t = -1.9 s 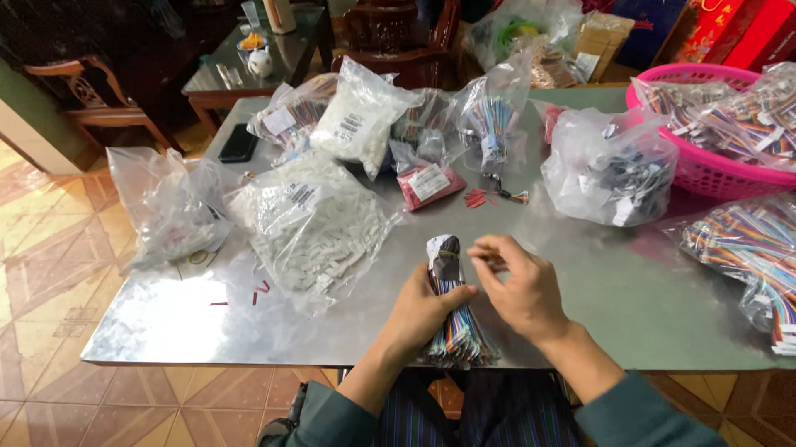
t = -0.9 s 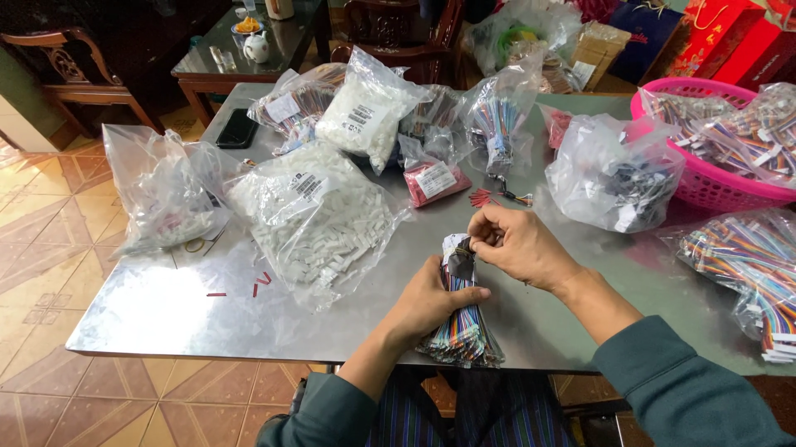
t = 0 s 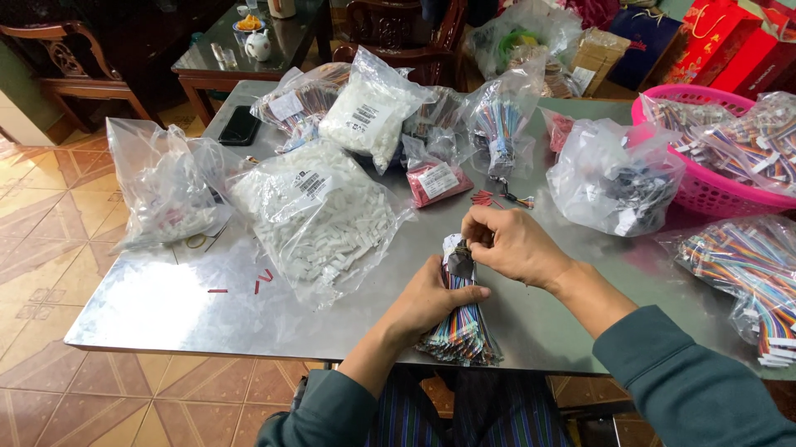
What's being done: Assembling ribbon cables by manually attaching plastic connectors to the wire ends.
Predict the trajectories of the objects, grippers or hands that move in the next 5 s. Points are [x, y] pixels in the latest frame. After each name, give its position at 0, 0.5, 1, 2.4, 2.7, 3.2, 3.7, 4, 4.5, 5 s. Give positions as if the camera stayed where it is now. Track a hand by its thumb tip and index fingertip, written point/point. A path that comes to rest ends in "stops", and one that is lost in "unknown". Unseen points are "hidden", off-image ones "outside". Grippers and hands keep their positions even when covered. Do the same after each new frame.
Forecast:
bundle of multicolored ribbon cables: [459, 313] [453, 309] [452, 317] [438, 290] [439, 289] [433, 248] [429, 297] [444, 286] [444, 286] [454, 289]
yellow rubber bands: [463, 252] [461, 250] [482, 264] [505, 228] [444, 240] [344, 261] [243, 281] stops
black and white paper wrapper: [458, 257] [454, 255] [478, 267] [438, 240] [436, 237] [437, 233] [439, 222] [437, 236] [438, 236] [445, 236]
left hand: [490, 293]/[462, 276] [483, 294]/[465, 267] [477, 323]/[492, 281] [458, 275]/[453, 253] [459, 270]/[456, 250] [458, 271]/[452, 249] [460, 269]/[454, 247] [460, 269]/[452, 247] [468, 272]/[456, 250] [478, 276]/[462, 238]
right hand: [473, 248]/[470, 242] [468, 259]/[469, 253] [501, 224]/[511, 231] [496, 234]/[488, 230] [486, 229]/[489, 217] [270, 245]/[266, 245] [272, 216]/[273, 210] [444, 196]/[449, 181] [447, 246]/[462, 213] [441, 255]/[462, 207]

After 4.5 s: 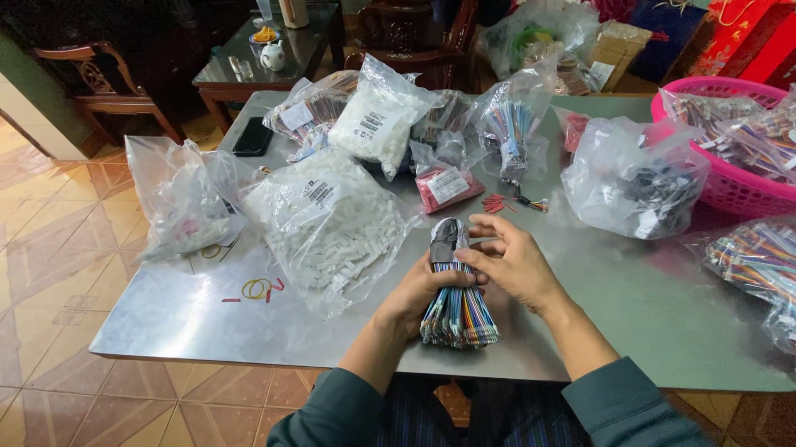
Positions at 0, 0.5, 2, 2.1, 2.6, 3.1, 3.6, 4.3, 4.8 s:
bundle of multicolored ribbon cables: [455, 293] [465, 295] [465, 291] [471, 296] [465, 297] [467, 298] [468, 297] [467, 291] [461, 257]
black and white paper wrapper: [448, 242] [456, 241] [479, 225] [504, 244] [554, 235] [671, 162] [633, 158] [652, 162] [666, 165]
left hand: [480, 279]/[467, 256] [488, 283]/[472, 244] [509, 310]/[463, 226] [503, 323]/[468, 229] [481, 305]/[465, 230] [483, 305]/[465, 231] [482, 302]/[468, 231] [481, 290]/[449, 229] [476, 255]/[432, 190]
right hand: [457, 253]/[473, 218] [451, 261]/[473, 212] [486, 208]/[489, 223] [509, 209]/[510, 220] [548, 222]/[554, 216] [670, 167]/[678, 172] [644, 130]/[628, 118] [661, 143]/[662, 156] [546, 320]/[555, 273]

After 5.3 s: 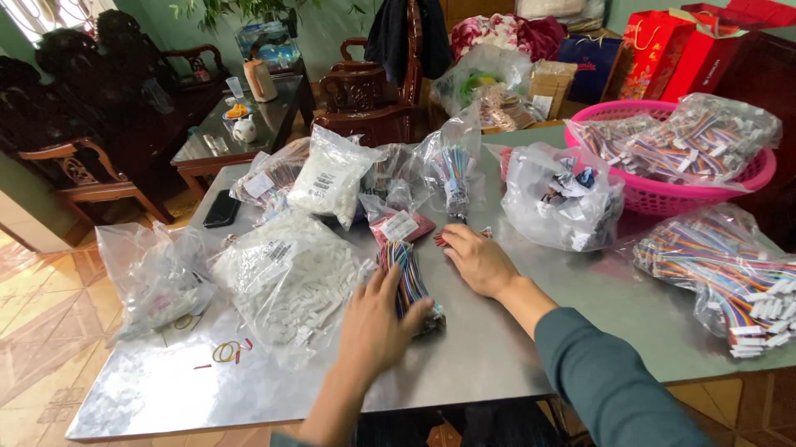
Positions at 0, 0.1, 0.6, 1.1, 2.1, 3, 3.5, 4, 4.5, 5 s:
single multicolored ribbon cable: hidden hidden hidden hidden hidden hidden [452, 290] [445, 272] [458, 243] [430, 342]
left hand: [429, 300]/[396, 265] [432, 333]/[396, 283] [444, 363]/[411, 297] [430, 355]/[397, 299] [372, 299]/[322, 268] [374, 313]/[348, 303] [372, 311]/[363, 301] [421, 329]/[413, 295] [421, 332]/[412, 305] [443, 320]/[438, 332]
right hand: [446, 250]/[442, 234] [439, 247]/[435, 234] [450, 239]/[444, 227] [465, 286]/[453, 276] [469, 292]/[466, 296] [469, 294]/[467, 294] [449, 305]/[460, 280] [460, 286]/[461, 286] [490, 250]/[487, 243] [435, 352]/[435, 340]

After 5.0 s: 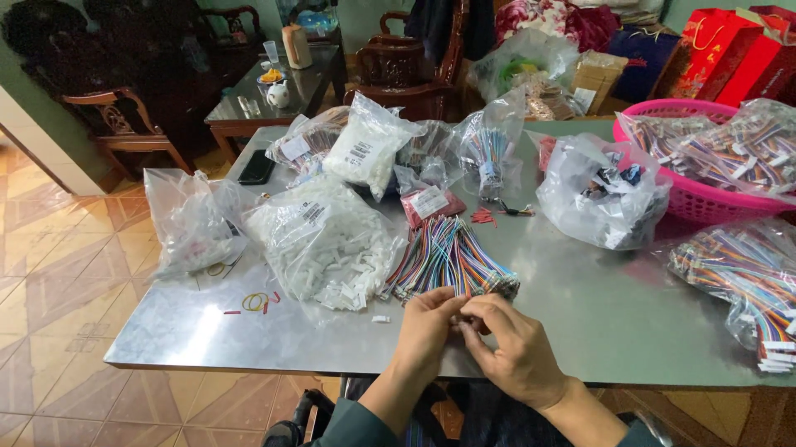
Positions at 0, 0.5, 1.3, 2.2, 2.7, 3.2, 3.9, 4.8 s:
single multicolored ribbon cable: [456, 313] [442, 277] [467, 329] [495, 335] [522, 350] [488, 390] [487, 399] [501, 351]
left hand: [469, 295]/[464, 305] [450, 299]/[438, 291] [468, 353]/[452, 314] [478, 376]/[466, 307] [496, 403]/[497, 337] [477, 339]/[476, 347] [477, 348]/[473, 350] [391, 326]/[388, 307]
right hand: [462, 323]/[464, 311] [463, 288]/[462, 312] [474, 347]/[472, 354] [474, 341]/[491, 358] [517, 313]/[530, 326] [464, 349]/[473, 371] [462, 363]/[470, 378] [465, 324]/[484, 342]

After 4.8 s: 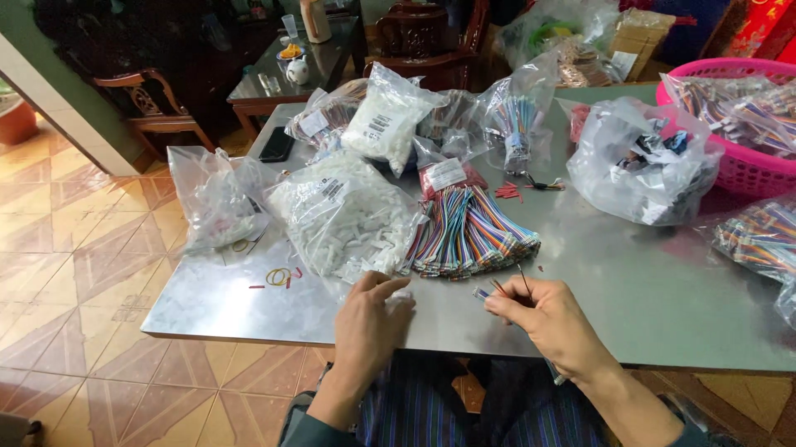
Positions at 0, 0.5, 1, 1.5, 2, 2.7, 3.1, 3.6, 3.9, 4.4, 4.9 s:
single multicolored ribbon cable: [525, 329] [526, 308] [528, 303] [517, 305] [518, 306] [515, 307] [515, 303] [514, 304] [513, 306] [508, 304] [499, 307]
white plastic connector: [402, 296] [437, 288] [476, 279] [485, 287] [488, 292] [486, 295] [488, 294] [487, 293] [485, 295] [483, 292] [485, 286]
left hand: [412, 302]/[408, 282] [459, 292]/[458, 294] [477, 286]/[478, 278] [480, 286]/[491, 275] [484, 290]/[494, 279] [482, 300]/[490, 284] [484, 298]/[492, 282] [484, 298]/[492, 282] [477, 300]/[490, 285] [479, 298]/[489, 284] [484, 288]/[485, 307]
right hand: [487, 301]/[507, 319] [499, 299]/[509, 314] [505, 295]/[503, 303] [500, 301]/[500, 311] [500, 303]/[507, 318] [500, 301]/[521, 319] [499, 297]/[510, 318] [500, 297]/[504, 320] [496, 304]/[492, 317] [492, 302]/[509, 323] [488, 301]/[494, 319]

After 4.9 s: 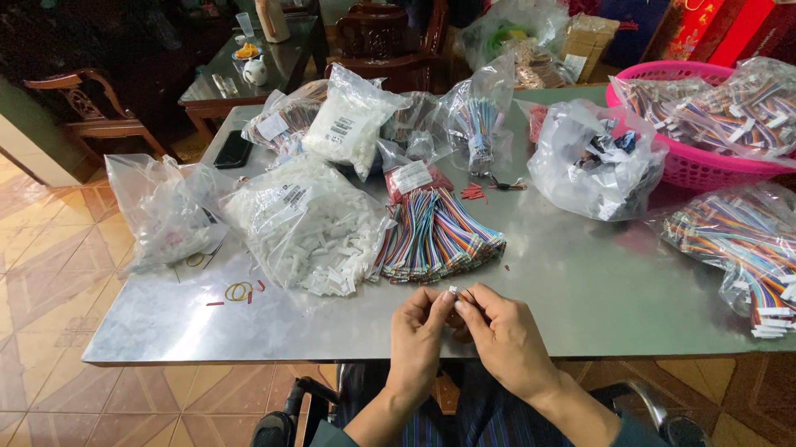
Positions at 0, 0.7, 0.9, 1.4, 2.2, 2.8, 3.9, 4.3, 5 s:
single multicolored ribbon cable: [468, 310] [487, 335] [487, 336] [503, 310] [470, 290] [495, 326] [507, 343] [507, 354] [506, 358]
white plastic connector: [453, 291] [456, 288] [456, 289] [505, 252] [470, 227] [513, 383] [554, 388] [539, 423] [534, 421]
left hand: [452, 293]/[453, 311] [449, 285]/[452, 303] [445, 285]/[446, 303] [518, 367]/[502, 366] [484, 340]/[477, 346] [482, 314]/[452, 277] [445, 318]/[444, 315] [451, 297]/[452, 286] [453, 300]/[460, 289]
right hand: [456, 305]/[463, 323] [455, 299]/[455, 313] [453, 308]/[454, 319] [499, 269]/[494, 277] [472, 304]/[472, 305] [485, 289]/[488, 297] [482, 292]/[482, 300] [476, 302]/[471, 307] [474, 304]/[471, 313]

